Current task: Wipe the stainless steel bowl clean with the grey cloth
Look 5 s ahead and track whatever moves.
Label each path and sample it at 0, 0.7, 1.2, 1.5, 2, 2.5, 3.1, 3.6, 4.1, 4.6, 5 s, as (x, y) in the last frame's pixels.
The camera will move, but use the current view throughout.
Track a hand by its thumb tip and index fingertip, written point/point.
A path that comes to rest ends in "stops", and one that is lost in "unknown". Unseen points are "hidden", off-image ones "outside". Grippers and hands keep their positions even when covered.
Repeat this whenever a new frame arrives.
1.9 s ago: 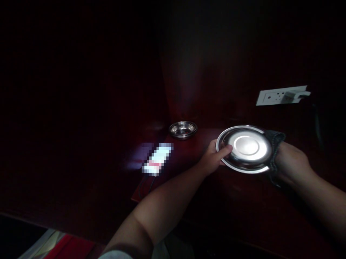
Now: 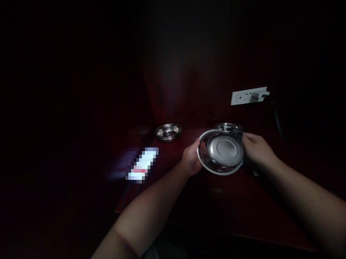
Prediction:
stainless steel bowl: (221, 152) (217, 152) (215, 154) (207, 146) (198, 141) (205, 143) (216, 147) (217, 147) (214, 149) (204, 143) (203, 142)
grey cloth: (243, 145) (224, 140) (214, 144) (207, 138) (210, 140) (218, 144) (228, 143) (225, 146) (217, 145) (212, 149) (216, 148)
left hand: (199, 138)/(208, 144) (208, 139)/(217, 144) (204, 139)/(214, 139) (194, 136)/(208, 133) (185, 132)/(202, 129) (189, 134)/(207, 132) (205, 140)/(214, 151) (213, 146)/(225, 152) (216, 146)/(222, 141) (198, 138)/(204, 131) (193, 136)/(203, 134)
right hand: (234, 136)/(234, 142) (224, 142)/(218, 134) (210, 156)/(204, 139) (206, 160)/(195, 143) (211, 155)/(203, 139) (213, 154)/(218, 129) (228, 143)/(225, 127) (220, 150)/(219, 129) (213, 157)/(208, 136) (214, 158)/(208, 137) (216, 153)/(214, 131)

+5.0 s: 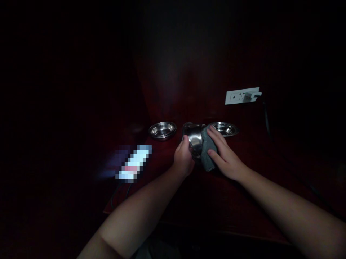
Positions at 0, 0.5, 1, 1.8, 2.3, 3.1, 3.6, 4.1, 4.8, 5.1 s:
stainless steel bowl: (196, 141) (209, 144) (211, 147) (198, 141) (199, 140) (207, 147) (207, 147) (210, 147) (205, 146) (199, 143)
grey cloth: (208, 147) (222, 145) (219, 148) (204, 147) (213, 147) (219, 147) (219, 148) (217, 148) (207, 146) (206, 146)
left hand: (186, 135)/(196, 133) (202, 141)/(213, 148) (208, 151)/(222, 153) unknown
right hand: (208, 152)/(207, 130) (224, 139)/(217, 127) (219, 145)/(212, 129) (202, 155)/(201, 131) (210, 149)/(217, 126) (218, 144)/(217, 127) (218, 146)/(215, 128) (216, 150)/(212, 130) (206, 160)/(201, 137) (205, 160)/(203, 134)

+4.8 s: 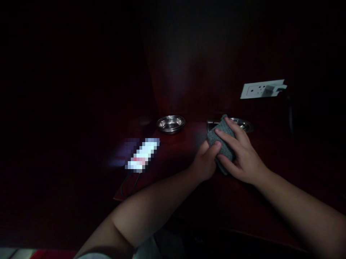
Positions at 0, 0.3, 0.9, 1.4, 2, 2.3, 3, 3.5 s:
stainless steel bowl: (218, 141) (211, 138) (206, 131) (202, 126) (218, 130) (218, 133) (224, 136) (227, 142)
grey cloth: (221, 141) (219, 141) (218, 136) (215, 132) (237, 134) (233, 136) (240, 139) (240, 136)
left hand: (221, 143)/(224, 132) (220, 145)/(216, 130) (216, 143)/(209, 129) (215, 142)/(209, 129) (226, 152)/(226, 134) (231, 151)/(222, 131) (233, 162)/(229, 135) (224, 147)/(237, 149)
right hand: (218, 156)/(216, 131) (217, 156)/(217, 128) (221, 152)/(226, 123) (221, 144)/(220, 132) (234, 132)/(217, 130) (235, 137)/(219, 128) (235, 141)/(224, 130) (245, 132)/(234, 127)

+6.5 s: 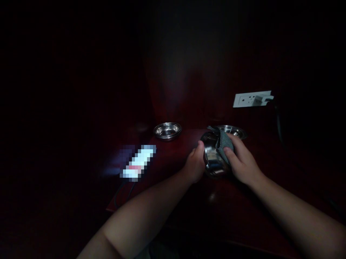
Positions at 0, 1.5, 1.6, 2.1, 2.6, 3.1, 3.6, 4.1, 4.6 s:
stainless steel bowl: (216, 153) (214, 154) (213, 154) (213, 152) (206, 151) (212, 151) (219, 146) (221, 151) (214, 148)
grey cloth: (224, 145) (216, 151) (216, 151) (218, 150) (216, 149) (226, 144) (230, 143) (236, 143) (227, 143)
left hand: (200, 140)/(213, 148) (213, 150)/(216, 147) (215, 152)/(217, 149) (215, 150)/(219, 146) (192, 137)/(208, 138) (196, 137)/(213, 141) (222, 157)/(235, 159) (237, 179)/(228, 142) (235, 172)/(224, 140)
right hand: (224, 148)/(220, 134) (216, 161)/(213, 136) (217, 158)/(213, 136) (213, 163)/(208, 141) (213, 160)/(211, 136) (224, 149)/(222, 131) (231, 147)/(227, 129) (239, 141)/(224, 135) (231, 144)/(221, 136)

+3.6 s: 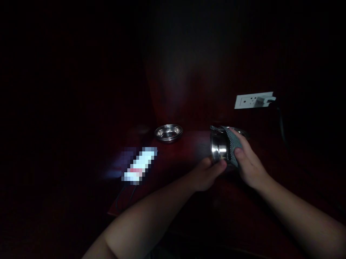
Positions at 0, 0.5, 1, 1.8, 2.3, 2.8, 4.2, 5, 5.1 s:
stainless steel bowl: (222, 148) (224, 153) (217, 150) (228, 148) (217, 150) (214, 154) (218, 154) (213, 153) (213, 153)
grey cloth: (233, 145) (239, 145) (230, 145) (239, 143) (227, 149) (231, 149) (225, 153) stops
left hand: (226, 160)/(238, 161) (242, 182)/(230, 145) (239, 175)/(227, 143) (220, 156)/(232, 168) (212, 149)/(226, 156) (194, 140)/(210, 142) (208, 146)/(218, 159) (195, 140)/(208, 141) (195, 140)/(208, 141)
right hand: (234, 150)/(230, 131) (242, 143)/(227, 137) (234, 147)/(224, 138) (234, 147)/(231, 135) (218, 161)/(222, 134) (224, 156)/(226, 135) (216, 162)/(222, 136) stops

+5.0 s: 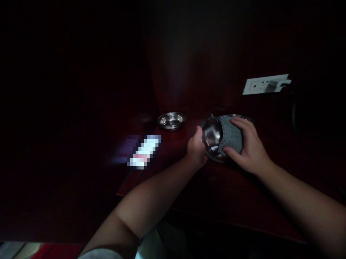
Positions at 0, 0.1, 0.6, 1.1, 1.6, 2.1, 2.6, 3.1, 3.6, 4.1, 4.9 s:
stainless steel bowl: (217, 139) (218, 138) (220, 140) (221, 140) (221, 142) (225, 140) (226, 140) (227, 141) (212, 135) (216, 139) (230, 139)
grey cloth: (231, 136) (232, 136) (235, 135) (235, 135) (229, 138) (234, 140) (231, 137) (231, 138) (223, 137) (235, 137) (242, 129)
left hand: (199, 126)/(212, 127) (199, 126)/(213, 127) (202, 126)/(213, 132) (204, 127)/(214, 134) (206, 128)/(218, 134) (212, 132)/(222, 146) (221, 138)/(226, 151) (224, 140)/(228, 154) (195, 125)/(210, 130) (196, 124)/(210, 126) (217, 135)/(224, 149)
right hand: (221, 148)/(230, 121) (222, 148)/(229, 121) (227, 142)/(231, 120) (227, 142)/(230, 120) (220, 153)/(227, 121) (244, 142)/(227, 122) (228, 141)/(227, 121) (226, 141)/(225, 123) (212, 153)/(223, 121) (222, 146)/(230, 121) (237, 135)/(241, 116)

